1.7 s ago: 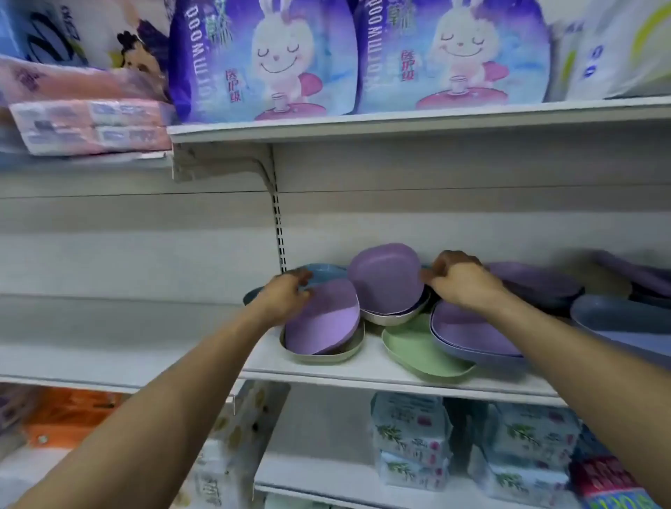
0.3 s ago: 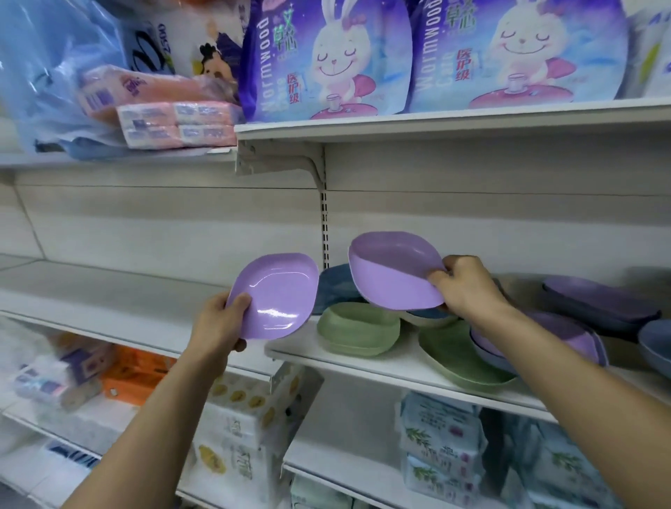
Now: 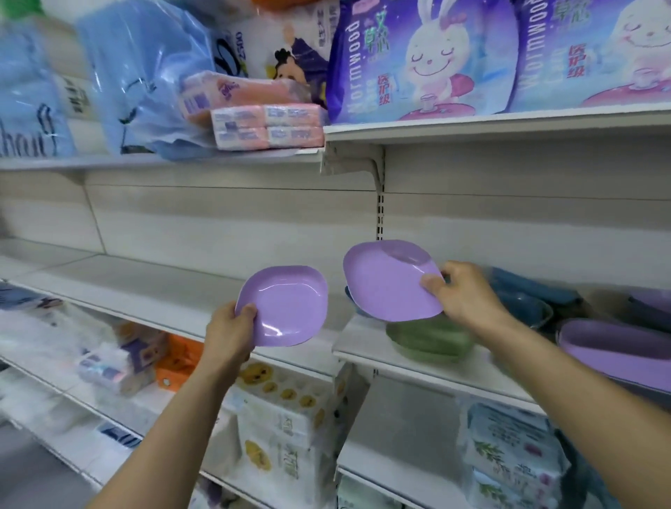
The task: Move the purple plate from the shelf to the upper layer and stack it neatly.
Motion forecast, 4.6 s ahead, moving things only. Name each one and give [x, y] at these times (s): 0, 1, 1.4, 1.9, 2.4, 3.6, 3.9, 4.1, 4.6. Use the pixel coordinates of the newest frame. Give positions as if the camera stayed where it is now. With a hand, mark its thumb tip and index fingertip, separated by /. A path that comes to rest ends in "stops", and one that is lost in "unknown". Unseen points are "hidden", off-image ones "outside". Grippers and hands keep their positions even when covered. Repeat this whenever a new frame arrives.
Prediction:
purple square plate: [283, 305] [249, 300] [263, 312] [257, 327] hidden hidden hidden hidden hidden
purple square plate: [392, 280] [314, 266] [311, 273] [278, 306] [270, 313] stops
left hand: [248, 309]/[255, 319] [225, 305]/[232, 305] [241, 307]/[242, 309] [214, 282]/[218, 281] [210, 282]/[212, 264] [554, 371]/[550, 345] [614, 332]/[611, 319] [623, 325]/[622, 317] [635, 341]/[622, 323]
right hand: [425, 275]/[427, 290] [323, 274]/[322, 283] [319, 279]/[315, 288] [285, 302]/[288, 310] [277, 298]/[289, 302] outside outside outside outside

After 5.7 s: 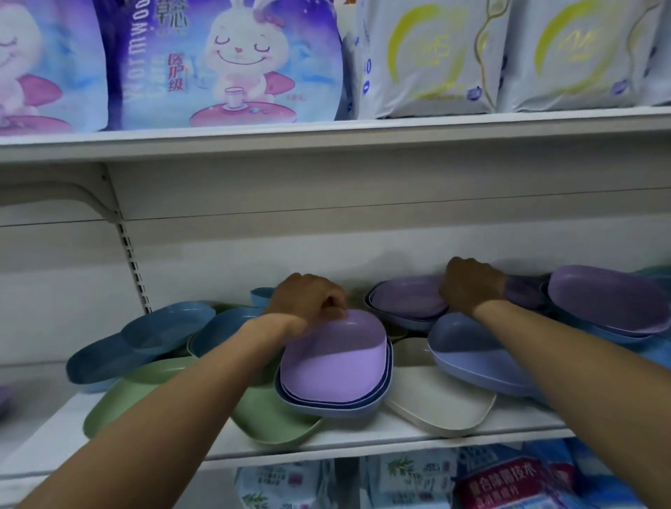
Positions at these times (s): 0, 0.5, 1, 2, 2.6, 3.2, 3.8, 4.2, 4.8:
purple square plate: [334, 357] [321, 302] [260, 331] outside outside outside outside outside outside
purple square plate: [411, 296] [416, 285] [377, 329] outside outside outside outside outside outside
left hand: [345, 307]/[342, 308] [275, 278]/[278, 272] [203, 340]/[219, 332] outside outside outside outside outside outside
right hand: [456, 281]/[456, 281] [462, 272]/[463, 269] [423, 302]/[414, 297] [199, 364]/[205, 376] outside outside/[7, 387] outside/[12, 404] outside outside

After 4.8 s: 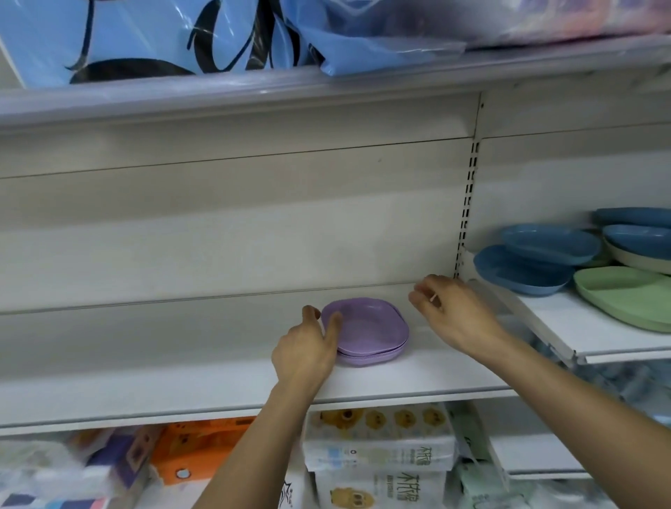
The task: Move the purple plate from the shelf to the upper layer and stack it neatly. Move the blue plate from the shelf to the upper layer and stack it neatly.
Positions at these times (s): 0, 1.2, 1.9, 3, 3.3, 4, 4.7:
blue square plate: [549, 244] [549, 244] [545, 243] [564, 240] [512, 283] [248, 361] [232, 388]
blue square plate: [642, 240] [642, 240] [645, 250] outside [613, 245] [376, 296] [256, 341]
left hand: [336, 312]/[317, 315] [588, 245]/[559, 228] [512, 237]/[493, 236] [488, 256]/[499, 257] [429, 293]/[434, 298] [206, 373]/[210, 380] [159, 365]/[151, 345]
right hand: [412, 291]/[416, 293] outside outside outside outside [431, 304]/[425, 315] [302, 327]/[299, 333]

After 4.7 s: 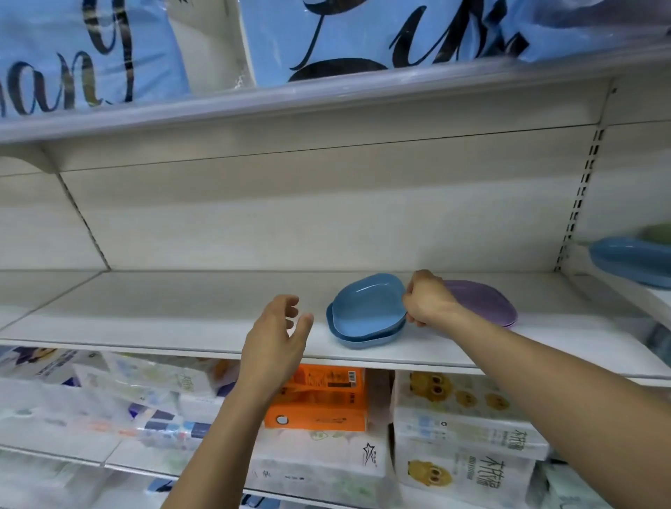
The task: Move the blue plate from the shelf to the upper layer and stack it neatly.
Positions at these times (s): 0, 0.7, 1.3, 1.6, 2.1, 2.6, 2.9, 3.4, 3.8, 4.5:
blue square plate: [369, 306] [386, 321] stops
blue square plate: outside outside outside outside outside outside outside outside outside [474, 317]
blue square plate: outside outside outside outside outside outside outside outside outside [577, 266]
left hand: [309, 310]/[297, 295] [425, 304]/[395, 270] outside outside outside outside outside outside outside [422, 321]/[416, 312]
right hand: [414, 298]/[409, 303] [486, 300]/[486, 270] outside outside outside outside outside outside outside [632, 266]/[625, 277]

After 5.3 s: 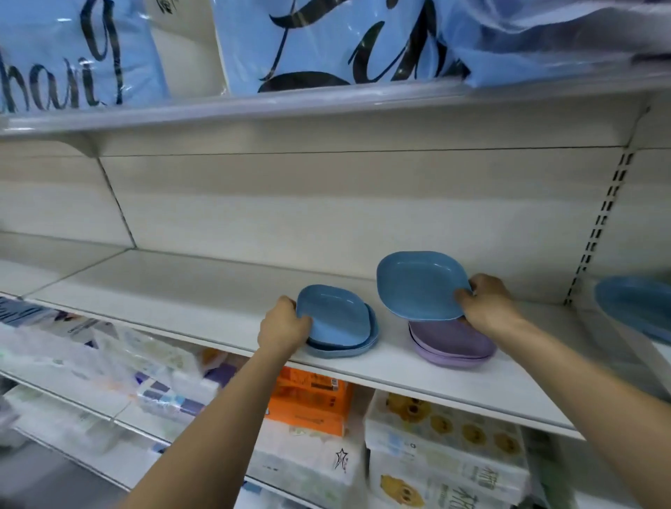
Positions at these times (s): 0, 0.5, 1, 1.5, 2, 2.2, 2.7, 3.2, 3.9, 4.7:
blue square plate: [333, 316] [335, 333] hidden hidden hidden hidden hidden hidden hidden hidden
blue square plate: [423, 285] [363, 294] [340, 323] stops
blue square plate: [640, 306] [640, 306] [640, 306] [640, 306] [640, 306] [640, 306] [640, 306] [640, 306] [644, 308] outside
left hand: [306, 316]/[296, 312] [299, 305]/[280, 287] [278, 324]/[258, 297] [372, 378]/[342, 327] outside outside outside outside [626, 310]/[564, 299] outside
right hand: [459, 290]/[460, 297] [398, 295]/[394, 300] [367, 302]/[380, 307] [475, 389]/[482, 345] outside unknown

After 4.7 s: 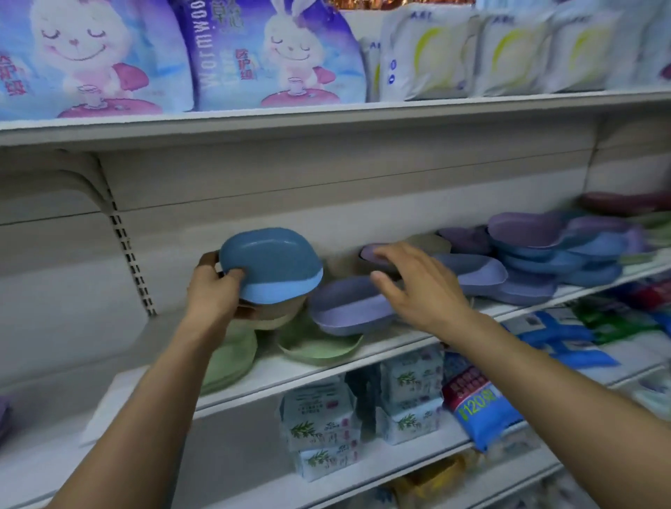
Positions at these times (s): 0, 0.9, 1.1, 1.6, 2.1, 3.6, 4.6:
blue square plate: [270, 265] [537, 251] [522, 239] [528, 226] [583, 245] hidden outside
blue square plate: [596, 245] [596, 245] [596, 245] [570, 248] [627, 226] outside outside
left hand: [239, 266]/[234, 247] [529, 238]/[508, 236] [513, 227]/[492, 226] [519, 212]/[501, 212] [598, 246]/[556, 245] unknown
right hand: [375, 272]/[375, 250] [670, 258]/[662, 260] [656, 236]/[646, 234] [615, 237]/[616, 235] outside [69, 503]/outside outside

